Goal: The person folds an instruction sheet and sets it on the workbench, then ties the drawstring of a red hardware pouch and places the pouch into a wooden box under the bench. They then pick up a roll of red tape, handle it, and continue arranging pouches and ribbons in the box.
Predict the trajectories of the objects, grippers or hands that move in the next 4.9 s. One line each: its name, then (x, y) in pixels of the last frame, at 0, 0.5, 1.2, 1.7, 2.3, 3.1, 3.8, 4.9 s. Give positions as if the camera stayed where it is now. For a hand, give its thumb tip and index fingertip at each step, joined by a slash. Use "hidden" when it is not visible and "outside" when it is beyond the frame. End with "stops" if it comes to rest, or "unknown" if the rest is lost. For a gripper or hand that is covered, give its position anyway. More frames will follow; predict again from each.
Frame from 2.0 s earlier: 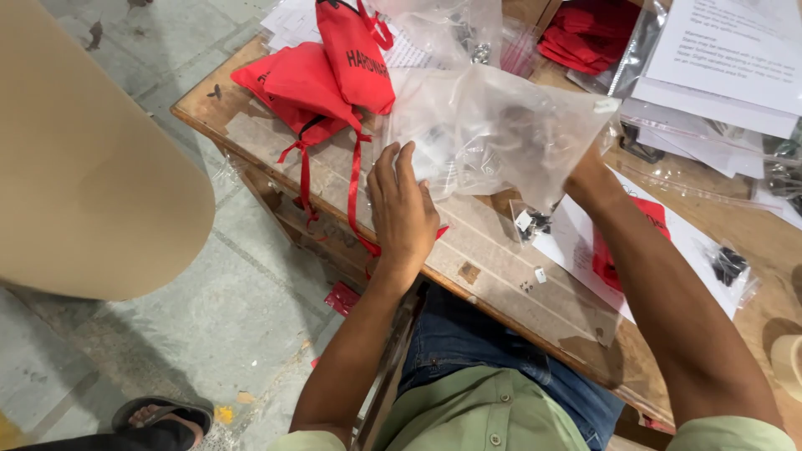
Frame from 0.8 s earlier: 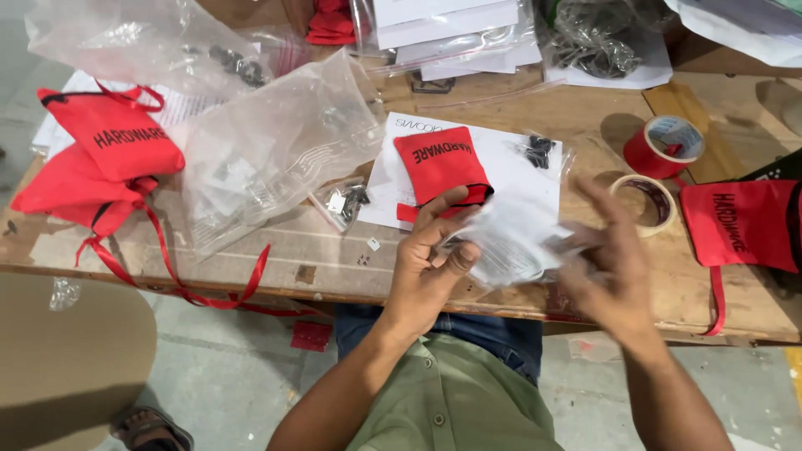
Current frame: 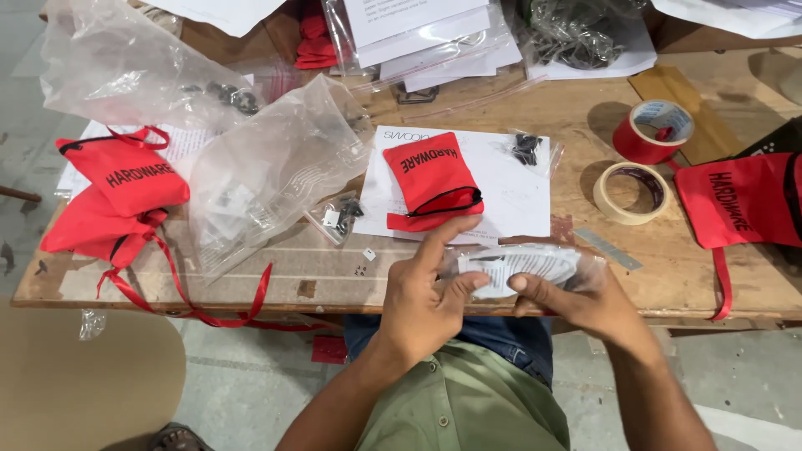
small clear hardware packet with white label: (520, 269) (545, 269) (477, 222) (495, 199) (496, 207) hidden hidden hidden
red HARDWARE zip pouch: (432, 180) (435, 172) (428, 170) (435, 173) (434, 173) (453, 189) (463, 220) (451, 223)
left hand: (480, 271)/(463, 216) (449, 211)/(428, 173) (431, 187)/(435, 177) (445, 204)/(450, 191) (460, 215)/(463, 190) (488, 224)/(493, 204) (487, 202)/(493, 181) (477, 208)/(482, 191)
right hand: (518, 287)/(515, 264) (536, 274)/(530, 268) (479, 224)/(474, 215) (481, 200)/(479, 189) (481, 212)/(485, 204) (490, 221)/(484, 221) (501, 228)/(493, 228) (529, 161)/(544, 143)

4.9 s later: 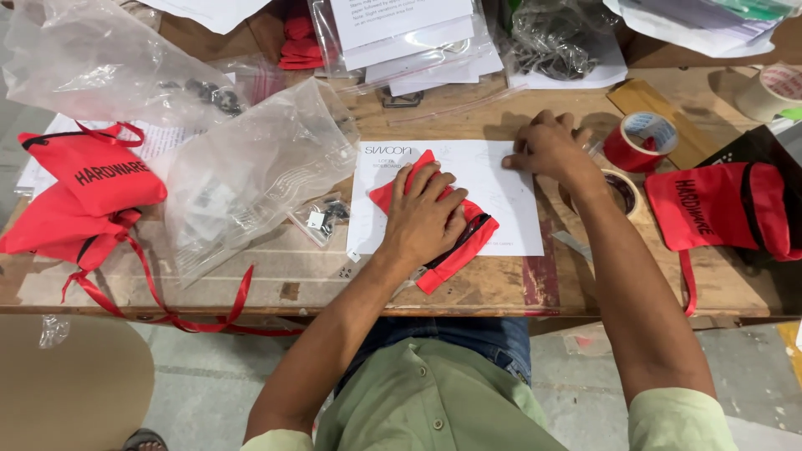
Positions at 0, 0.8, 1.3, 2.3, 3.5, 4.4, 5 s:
Swoon assembly diagram sheet: (476, 190) (475, 173) (465, 177) (539, 137) (472, 185) stops
clear plastic sleeve of printed sheets: (403, 44) (403, 44) (403, 44) (403, 44) (403, 44) outside outside
left hand: (457, 211)/(462, 194) (457, 210)/(461, 193) (453, 208)/(454, 194) (465, 222)/(455, 209) (377, 70)/(392, 39) (383, 24)/(379, 16) (405, 59)/(392, 62)
right hand: (505, 166)/(519, 149) (498, 165)/(512, 115) (494, 188)/(510, 203) (625, 151)/(620, 163) (509, 118)/(520, 78) (445, 68)/(430, 42) (435, 64)/(422, 18)

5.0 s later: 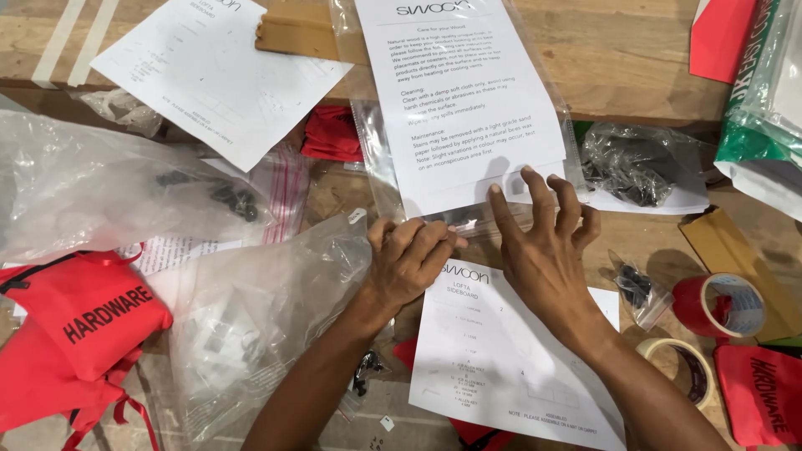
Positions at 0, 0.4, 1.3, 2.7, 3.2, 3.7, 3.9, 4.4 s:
Swoon care instruction sheet: (457, 90) (457, 90) (457, 90) (457, 90) (487, 235) (481, 357) (465, 330) (461, 366)
clear plastic sleeve of printed sheets: (457, 106) (450, 116) (469, 117) (470, 116) (468, 105) (509, 229) stops
left hand: (467, 242)/(450, 239) (455, 238)/(453, 244) (465, 240)/(453, 227) (445, 180)/(434, 198) (495, 331)/(487, 333) outside outside outside
right hand: (497, 246)/(493, 203) (492, 224)/(491, 187) (490, 199)/(490, 189) (485, 189)/(488, 169) (498, 183)/(487, 165) (594, 283)/(597, 238) (628, 365)/(616, 310) (560, 427)/(581, 373)

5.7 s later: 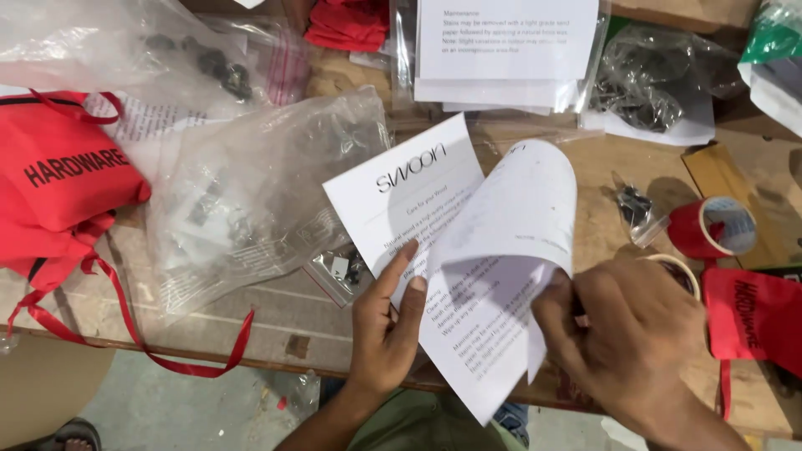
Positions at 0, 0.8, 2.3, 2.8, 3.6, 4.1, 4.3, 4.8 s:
Swoon assembly diagram sheet: (514, 225) (439, 233) (566, 77) (587, 16) (546, 20) (551, 19) (550, 16) (482, 112)
Swoon care instruction sheet: (426, 238) (312, 212) (647, 134) (600, 15) outside outside outside (486, 92)
left hand: (417, 282)/(414, 245) (418, 272)/(425, 268) (458, 77)/(442, 58) (482, 44)/(477, 12) (488, 50)/outside (488, 55)/outside (487, 58)/outside (409, 23)/(428, 28)
right hand: (584, 273)/(600, 297) (497, 320)/(529, 251) (700, 100)/(707, 77) (667, 90)/(680, 80) (503, 84)/(513, 8) (497, 104)/(502, 34) (490, 108)/(496, 36) (564, 79)/(575, 48)

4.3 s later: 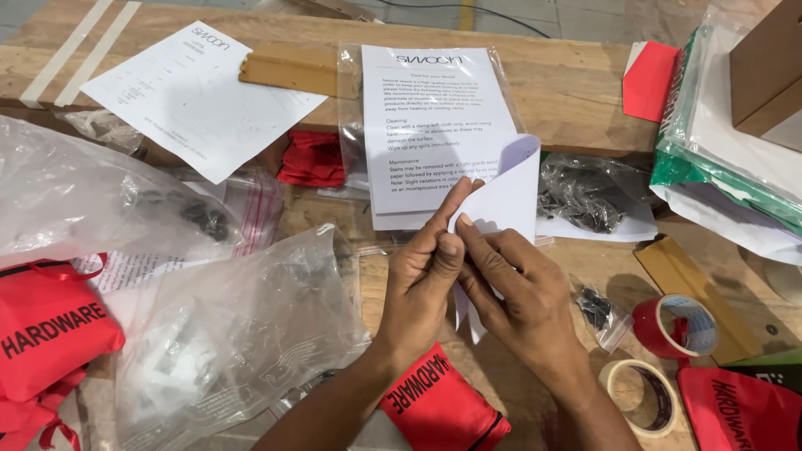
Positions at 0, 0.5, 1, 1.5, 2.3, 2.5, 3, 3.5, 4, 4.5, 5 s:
Swoon assembly diagram sheet: (499, 204) (454, 268) (475, 289) (418, 288) (494, 219) (512, 213) (504, 193) (544, 233) (534, 271) (530, 278) (540, 310)
Swoon care instruction sheet: (504, 200) (454, 268) (475, 289) (418, 288) (494, 219) (512, 213) (504, 193) (544, 233) (534, 271) (530, 278) (540, 310)
left hand: (455, 243)/(466, 186) (393, 215)/(408, 212) (466, 248)/(445, 205) (419, 314)/(423, 283) (395, 210)/(397, 216) (408, 205)/(412, 201) (430, 246)/(468, 199) (504, 263)/(527, 225) (506, 253)/(520, 224) (490, 279)/(519, 239) (508, 289)/(505, 265)
right hand: (460, 267)/(460, 220) (516, 244)/(521, 220) (498, 273)/(491, 247) (494, 323)/(490, 294) (547, 265)/(547, 229) (571, 245)/(545, 222) (621, 203)/(628, 169) (555, 234)/(565, 210) (527, 245)/(539, 237) (529, 243)/(542, 222) (551, 263)/(558, 249)

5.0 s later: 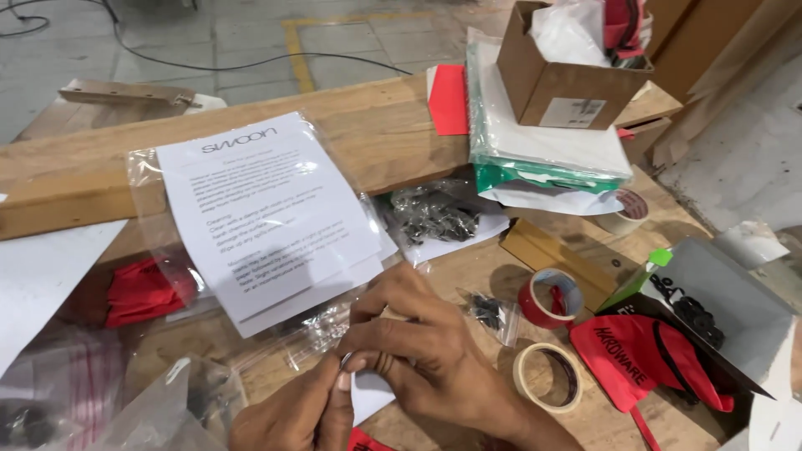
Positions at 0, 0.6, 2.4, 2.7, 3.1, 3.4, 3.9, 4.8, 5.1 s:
Swoon assembly diagram sheet: (368, 393) (412, 368) hidden hidden (328, 273) (333, 269) (348, 301) (375, 325) (366, 335)
Swoon care instruction sheet: (368, 393) (412, 368) hidden hidden (328, 273) (333, 269) (348, 301) (375, 325) (366, 335)
left hand: (344, 372)/(337, 344) (376, 416)/(363, 387) (374, 357)/(363, 344) (356, 354)/(337, 312) (307, 310)/(306, 277) (287, 299)/(307, 283) (314, 326)/(329, 308) (298, 346)/(332, 331) (319, 332)/(332, 312)
right hand: (354, 350)/(351, 338) (406, 297)/(415, 293) unknown

